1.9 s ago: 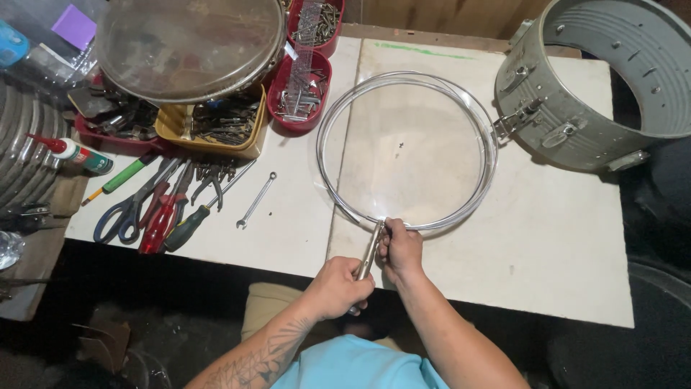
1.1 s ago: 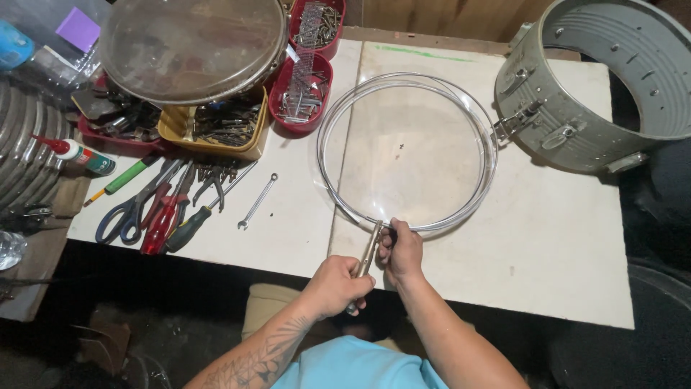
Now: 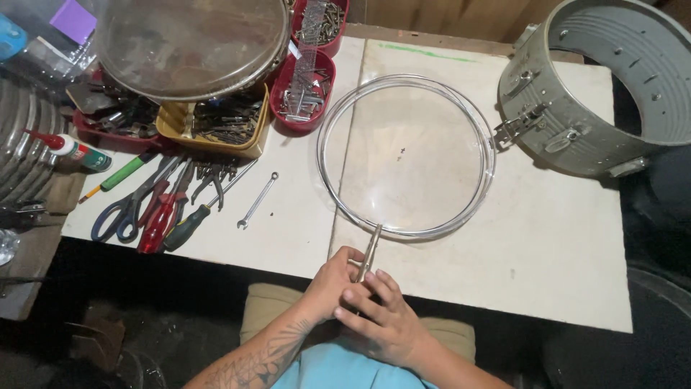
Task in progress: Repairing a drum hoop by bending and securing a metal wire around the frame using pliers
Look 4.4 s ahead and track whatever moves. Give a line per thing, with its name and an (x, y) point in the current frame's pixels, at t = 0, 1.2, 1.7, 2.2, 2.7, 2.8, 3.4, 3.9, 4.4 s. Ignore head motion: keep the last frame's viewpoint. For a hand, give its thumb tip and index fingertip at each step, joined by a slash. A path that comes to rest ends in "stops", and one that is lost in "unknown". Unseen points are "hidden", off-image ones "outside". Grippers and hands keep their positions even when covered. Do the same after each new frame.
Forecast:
red-handled screwdriver: (164, 212) (153, 191) (163, 202) (116, 195) (225, 199) (231, 194) stops
blue-handled scissors: (132, 202) (132, 202) (132, 202) (132, 202) (132, 202) (132, 202) (125, 200) (129, 193) (127, 179)
left hand: (366, 290)/(363, 263) (183, 214)/(179, 198) (165, 222)/(153, 214) (111, 214)/(103, 212) (212, 213)/(211, 212) (217, 208)/(218, 204) (147, 219)/(141, 222) (141, 213)/(144, 204) (145, 189)/(123, 190)
right hand: (352, 337)/(338, 312) (341, 305)/(334, 310) (344, 306)/(333, 311) (343, 304)/(336, 312) (344, 303)/(336, 312) (343, 302)/(336, 312) (344, 303)/(337, 313) (341, 325)/(338, 314) (341, 325)/(339, 314)

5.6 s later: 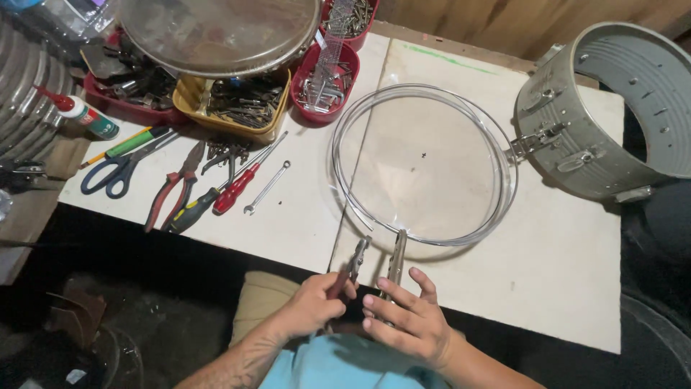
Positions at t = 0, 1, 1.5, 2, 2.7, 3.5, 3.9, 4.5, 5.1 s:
silver locking pliers: (394, 272) (412, 278) (418, 281) (420, 283) (421, 283) (413, 283) (383, 286) (384, 281) (313, 267)
maroon-handled pliers: (345, 274) (368, 267) (375, 268) (373, 266) (372, 266) (369, 266) (344, 282) (338, 281) (302, 240)
left hand: (339, 308)/(351, 297) (359, 289)/(377, 272) (365, 285)/(380, 276) (364, 285)/(378, 275) (363, 281)/(372, 274) (358, 286)/(361, 285) (337, 312)/(346, 308) (336, 313)/(341, 306) (322, 265)/(312, 263)
right hand: (367, 322)/(367, 324) (383, 327)/(394, 339) (390, 333)/(403, 347) (388, 334)/(406, 347) (388, 332)/(406, 348) (378, 328)/(395, 343) (364, 324)/(362, 326) (354, 328)/(358, 329) (315, 351)/(305, 341)

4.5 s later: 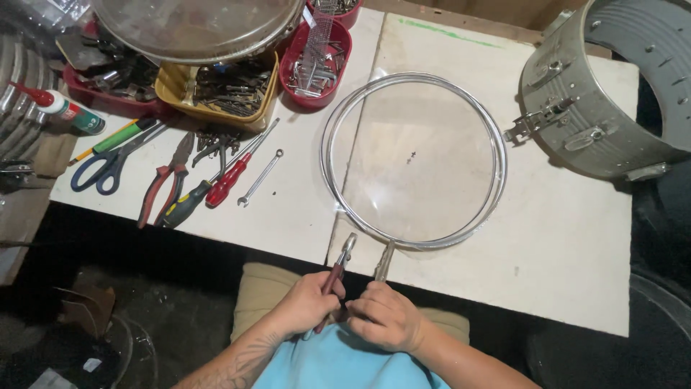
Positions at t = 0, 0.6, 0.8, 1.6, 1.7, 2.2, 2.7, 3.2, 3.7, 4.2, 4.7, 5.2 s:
clear drumhead with metal wire hoop: (413, 160) (413, 160) (413, 160) (418, 161) (418, 163) (422, 163) (421, 165) (420, 166) (421, 168) (427, 165) stops
silver locking pliers: (381, 272) (308, 260) (288, 215) (275, 193) stops
maroon-handled pliers: (336, 271) (297, 231) (288, 194) (324, 258) (334, 270) (353, 269) stops
left hand: (335, 303)/(339, 296) (319, 256)/(308, 254) (292, 226)/(281, 214) (323, 291)/(329, 283) (329, 300)/(344, 293) (346, 298)/(360, 283) (350, 302)/(363, 284) (350, 300)/(363, 286) (354, 298)/(356, 295) (352, 298)/(347, 305) (347, 301)/(360, 292) (353, 288)/(348, 301)
right hand: (350, 321)/(354, 321) (310, 346)/(299, 336) (375, 273)/(373, 268) (400, 233)/(395, 239) (400, 234)/(396, 243) stops

